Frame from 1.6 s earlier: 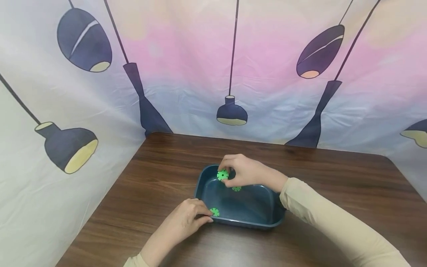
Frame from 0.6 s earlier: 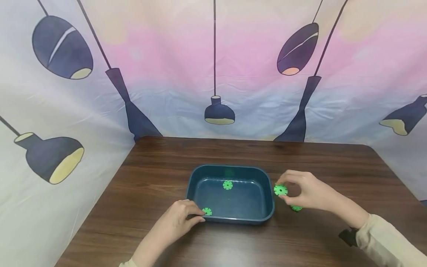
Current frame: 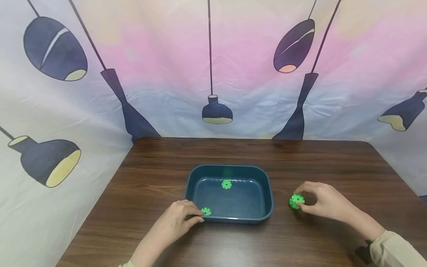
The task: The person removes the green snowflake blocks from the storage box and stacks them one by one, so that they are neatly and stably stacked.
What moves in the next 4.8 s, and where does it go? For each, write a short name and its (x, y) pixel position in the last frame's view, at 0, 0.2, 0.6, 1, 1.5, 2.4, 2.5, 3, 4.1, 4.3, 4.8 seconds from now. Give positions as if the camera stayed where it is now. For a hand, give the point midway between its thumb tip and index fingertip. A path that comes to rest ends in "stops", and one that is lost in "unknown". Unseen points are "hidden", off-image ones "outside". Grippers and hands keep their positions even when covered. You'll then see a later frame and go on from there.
right hand: (292, 202) (292, 204) (290, 205) (289, 204) (286, 199) (256, 179) (249, 178) (216, 173) (198, 214) stops

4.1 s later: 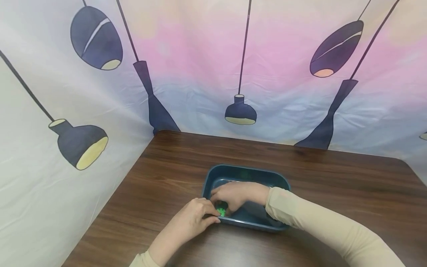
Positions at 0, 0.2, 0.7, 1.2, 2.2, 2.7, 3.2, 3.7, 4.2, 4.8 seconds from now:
green snowflake block: (221, 212) (221, 212) (223, 210) (227, 198) (297, 189) (318, 205) (320, 213) stops
right hand: (214, 214) (213, 214) (215, 214) (220, 202) (290, 192) (310, 207) (312, 215) (312, 215) (310, 213) (300, 191)

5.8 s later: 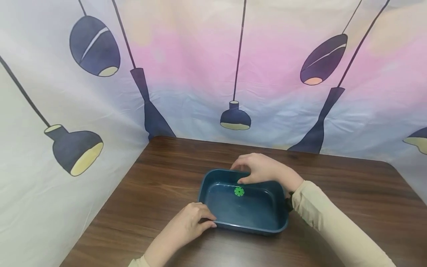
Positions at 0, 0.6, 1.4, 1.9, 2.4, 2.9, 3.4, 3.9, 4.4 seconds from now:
green snowflake block: (239, 191) (238, 191) (236, 197) (236, 199) (235, 196) (252, 187) (293, 189) (315, 202) hidden
right hand: (230, 178) (229, 193) (229, 201) (229, 202) (228, 198) (245, 190) (286, 191) (308, 204) unknown

